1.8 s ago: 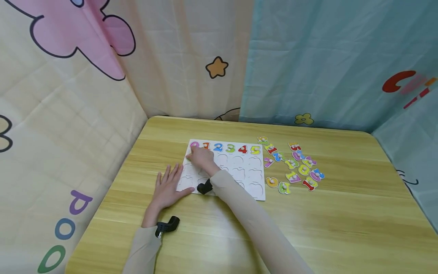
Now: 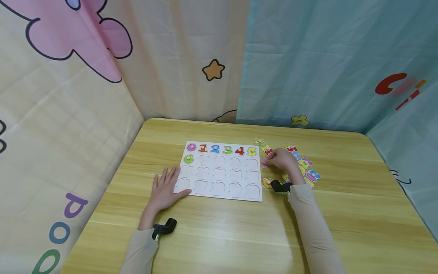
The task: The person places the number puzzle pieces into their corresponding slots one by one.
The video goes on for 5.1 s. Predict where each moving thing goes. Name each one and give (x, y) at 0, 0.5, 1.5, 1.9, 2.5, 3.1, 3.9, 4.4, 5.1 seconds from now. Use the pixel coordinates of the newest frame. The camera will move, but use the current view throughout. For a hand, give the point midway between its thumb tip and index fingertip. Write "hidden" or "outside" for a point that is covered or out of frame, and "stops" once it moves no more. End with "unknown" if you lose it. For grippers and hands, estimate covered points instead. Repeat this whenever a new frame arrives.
pink number 7 piece: (265, 163) (265, 162) (205, 159) stops
right hand: (266, 163) (267, 162) (206, 161) (202, 159) (202, 160) (208, 162) (282, 159) (303, 171) (300, 171)

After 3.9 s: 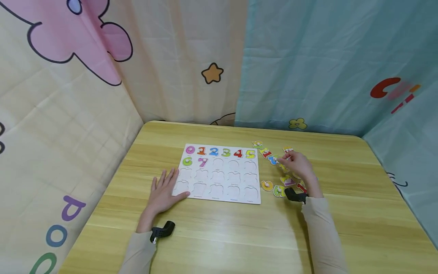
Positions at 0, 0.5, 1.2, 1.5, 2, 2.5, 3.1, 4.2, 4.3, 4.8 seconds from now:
yellow number 8 piece: (298, 173) (298, 173) (296, 173) (294, 171) (240, 170) (218, 163) stops
right hand: (280, 161) (300, 173) (298, 173) (294, 172) (240, 170) (217, 164) (216, 164) (228, 168) (236, 169) (266, 185)

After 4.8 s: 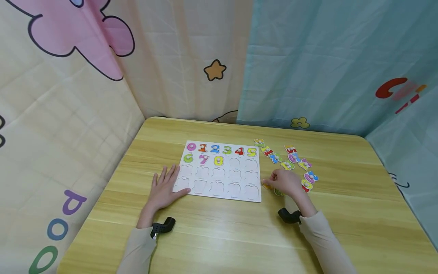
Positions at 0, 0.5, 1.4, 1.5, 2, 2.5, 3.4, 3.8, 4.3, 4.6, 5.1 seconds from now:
orange number 9 piece: (267, 183) (267, 182) (267, 169) (267, 169) (248, 163) (233, 162) stops
right hand: (267, 184) (267, 184) (269, 170) (269, 171) (248, 167) (233, 163) (233, 163) (236, 163) (288, 153) (295, 159) (299, 157)

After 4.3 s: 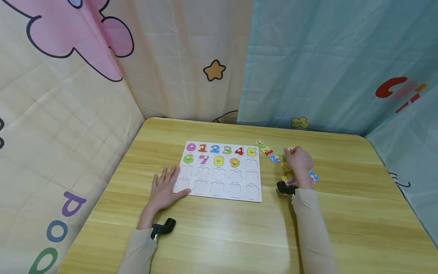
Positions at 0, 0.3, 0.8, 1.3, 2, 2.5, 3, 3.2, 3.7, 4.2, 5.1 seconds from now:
blue and pink number 10 piece: (294, 156) (294, 156) (294, 155) (259, 156) (250, 163) stops
yellow and red number 11 piece: (267, 151) (267, 151) (267, 151) (267, 151) (267, 151) (267, 151) (267, 151) (267, 151) (267, 151) (266, 151) (244, 152)
right hand: (288, 153) (295, 159) (299, 157) (262, 159) (250, 164) (250, 165) (250, 165) (250, 165) (252, 163) (268, 151) (247, 152)

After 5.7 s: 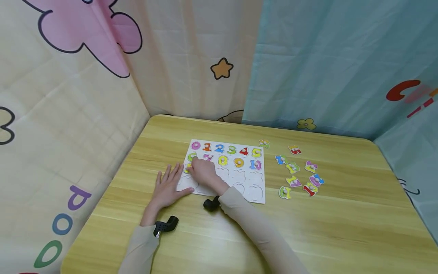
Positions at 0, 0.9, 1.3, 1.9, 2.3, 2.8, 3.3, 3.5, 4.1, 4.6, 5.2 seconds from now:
green and blue number 12 piece: (280, 160) (280, 160) (280, 160) (280, 160) (280, 158) (282, 156) (288, 155) (288, 156) (288, 158) (236, 167) (204, 171)
right hand: (189, 169) (187, 169) (189, 170) (232, 170) (280, 159) (287, 158) (295, 154) (299, 158) (296, 156) (237, 169) (204, 172)

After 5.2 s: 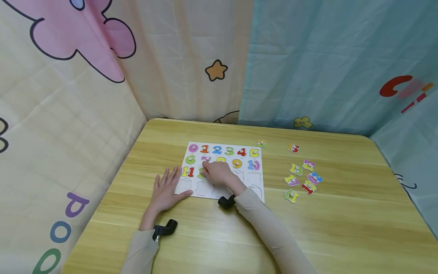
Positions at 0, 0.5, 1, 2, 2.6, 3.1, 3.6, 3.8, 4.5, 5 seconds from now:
yellow and green number 13 piece: (296, 170) (296, 170) (296, 170) (296, 169) (290, 166) (235, 173) (220, 175) stops
right hand: (202, 174) (202, 174) (202, 174) (297, 165) (290, 167) (236, 174) (220, 177) (219, 176) (218, 176) (223, 174)

